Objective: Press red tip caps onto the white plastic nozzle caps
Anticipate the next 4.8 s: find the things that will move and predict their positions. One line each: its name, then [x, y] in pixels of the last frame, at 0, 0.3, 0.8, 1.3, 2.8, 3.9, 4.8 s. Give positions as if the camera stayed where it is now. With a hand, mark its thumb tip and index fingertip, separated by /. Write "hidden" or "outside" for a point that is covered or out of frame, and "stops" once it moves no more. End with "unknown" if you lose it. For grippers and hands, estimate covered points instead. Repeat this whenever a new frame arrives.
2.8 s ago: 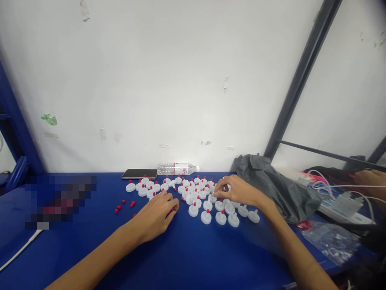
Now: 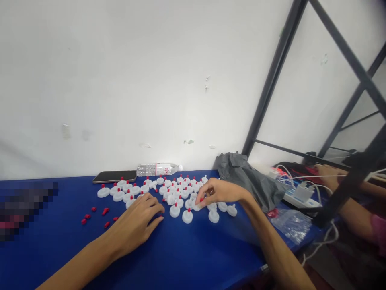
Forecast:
white plastic nozzle cap: [197, 205] [184, 199] [179, 212] [205, 171] hidden hidden hidden
white plastic nozzle cap: hidden hidden hidden hidden [185, 192] [175, 212] [204, 191]
left hand: [161, 215]/[165, 217] [166, 211]/[170, 207] [165, 219]/[168, 219] [152, 193]/[148, 209] [161, 207]/[164, 207] [168, 208]/[161, 227] [146, 205]/[153, 208]
right hand: [201, 210]/[197, 206] [185, 194]/[185, 198] [169, 225]/[173, 208] [201, 172]/[203, 171] [183, 191]/[183, 185] [169, 222]/[173, 212] [201, 184]/[202, 186]

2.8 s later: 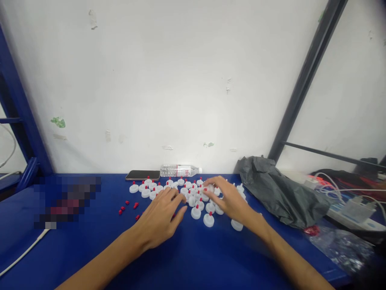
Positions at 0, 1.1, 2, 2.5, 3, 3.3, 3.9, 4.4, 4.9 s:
white plastic nozzle cap: [209, 220] [209, 220] [209, 220] [205, 220] [203, 214] [201, 227] [211, 199] [207, 221] [207, 221]
white plastic nozzle cap: [207, 194] [197, 213] [226, 195] hidden hidden hidden hidden hidden hidden
left hand: [184, 207]/[186, 207] [191, 208]/[184, 225] [170, 203]/[175, 206] [171, 202]/[176, 207] [190, 215]/[196, 208] [184, 224]/[199, 226] [174, 192]/[169, 208] [175, 206]/[180, 208] [177, 202]/[182, 206]
right hand: [205, 193]/[205, 188] [192, 222]/[196, 213] [222, 188]/[223, 189] [206, 220]/[207, 219] [198, 216]/[203, 205] [195, 240]/[198, 215] [207, 204]/[206, 201] [206, 217]/[206, 214] [199, 223]/[195, 210]

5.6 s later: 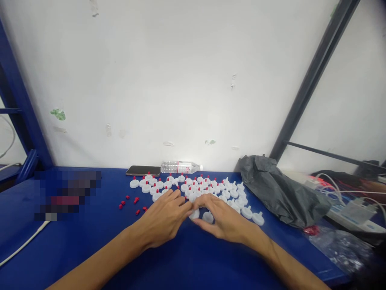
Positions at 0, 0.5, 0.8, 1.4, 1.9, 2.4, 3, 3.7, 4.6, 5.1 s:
white plastic nozzle cap: [194, 213] [211, 199] [193, 214] stops
white plastic nozzle cap: hidden [200, 202] [200, 202] [200, 203] [200, 200] [193, 212] [210, 191] [225, 185] hidden hidden
left hand: [188, 211]/[185, 218] [166, 177]/[158, 193] [174, 199]/[174, 202] [168, 187]/[171, 196] [179, 197]/[177, 202] [188, 207]/[186, 220] [171, 189]/[167, 199] [172, 203]/[174, 208] [186, 208]/[189, 200] [191, 211]/[187, 208]
right hand: [197, 221]/[195, 212] [207, 199]/[204, 198] [196, 219]/[189, 216] [202, 202]/[198, 206] [200, 208]/[194, 196] [195, 222]/[191, 203] [208, 192]/[205, 190] [218, 179]/[215, 182] [202, 204]/[196, 196] [194, 221]/[190, 203]

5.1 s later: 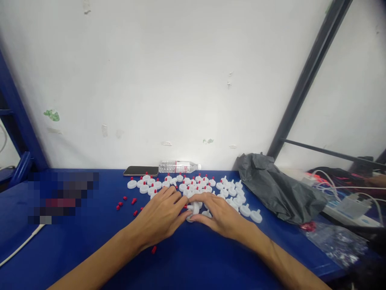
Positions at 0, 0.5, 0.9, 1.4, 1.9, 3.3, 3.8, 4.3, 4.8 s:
white plastic nozzle cap: [195, 208] [220, 175] [223, 184] hidden hidden hidden hidden hidden hidden
white plastic nozzle cap: hidden hidden hidden hidden [211, 184] [187, 199] [218, 167] [213, 184] hidden
left hand: [189, 211]/[185, 208] [173, 187]/[167, 203] [172, 199]/[175, 204] [170, 201]/[174, 206] [169, 195]/[174, 200] [180, 196]/[176, 212] [170, 191]/[163, 205] [170, 199]/[175, 201] [172, 201]/[177, 203]
right hand: [192, 221]/[188, 202] [217, 178]/[214, 170] [216, 182]/[216, 182] [218, 183]/[218, 187] [213, 186]/[206, 183] [184, 209]/[180, 195] [215, 168]/[212, 162] [210, 183]/[207, 182] [207, 184]/[209, 184]

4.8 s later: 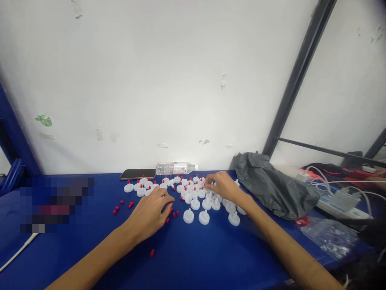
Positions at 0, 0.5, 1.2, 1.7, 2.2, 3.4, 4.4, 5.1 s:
white plastic nozzle cap: hidden hidden [216, 179] [204, 183] [189, 206] [213, 170] hidden hidden
white plastic nozzle cap: hidden hidden hidden hidden hidden hidden [209, 188] [185, 200]
left hand: [170, 203]/[175, 204] [168, 203]/[172, 204] [169, 204]/[171, 209] [169, 204]/[170, 208] [180, 211]/[181, 211] [154, 176]/[144, 192] [171, 206]/[174, 210] [178, 202]/[179, 199]
right hand: [205, 184]/[206, 185] [214, 180]/[215, 184] [216, 177]/[215, 177] [198, 183]/[197, 181] [182, 225]/[178, 198] [210, 170]/[210, 168] [207, 181]/[207, 183] [185, 207]/[179, 194]

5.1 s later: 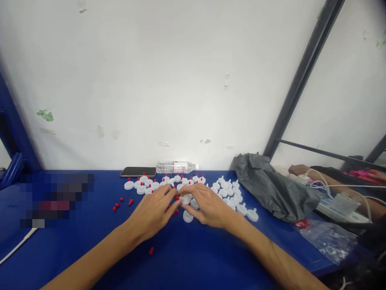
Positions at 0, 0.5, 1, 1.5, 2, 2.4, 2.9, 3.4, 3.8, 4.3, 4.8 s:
white plastic nozzle cap: [186, 199] [183, 204] [220, 175] hidden hidden hidden hidden hidden hidden hidden hidden
white plastic nozzle cap: hidden hidden hidden hidden [210, 182] [188, 193] [186, 199] [209, 159] [218, 170] hidden hidden
left hand: [179, 201]/[179, 197] [180, 200]/[178, 212] [170, 196]/[169, 203] [170, 200]/[171, 202] [155, 191]/[155, 194] [170, 189]/[173, 187] [178, 199]/[178, 204] [157, 175]/[150, 190] [155, 195]/[156, 197] [159, 189]/[161, 185] [168, 187]/[171, 186]
right hand: [185, 206]/[179, 193] [180, 211]/[176, 199] [214, 171]/[211, 172] [208, 177]/[210, 186] [208, 176]/[209, 183] [185, 199]/[183, 176] [183, 205]/[176, 192] [203, 161]/[203, 155] [213, 170]/[213, 170] [211, 171]/[212, 174] [182, 195]/[179, 175]

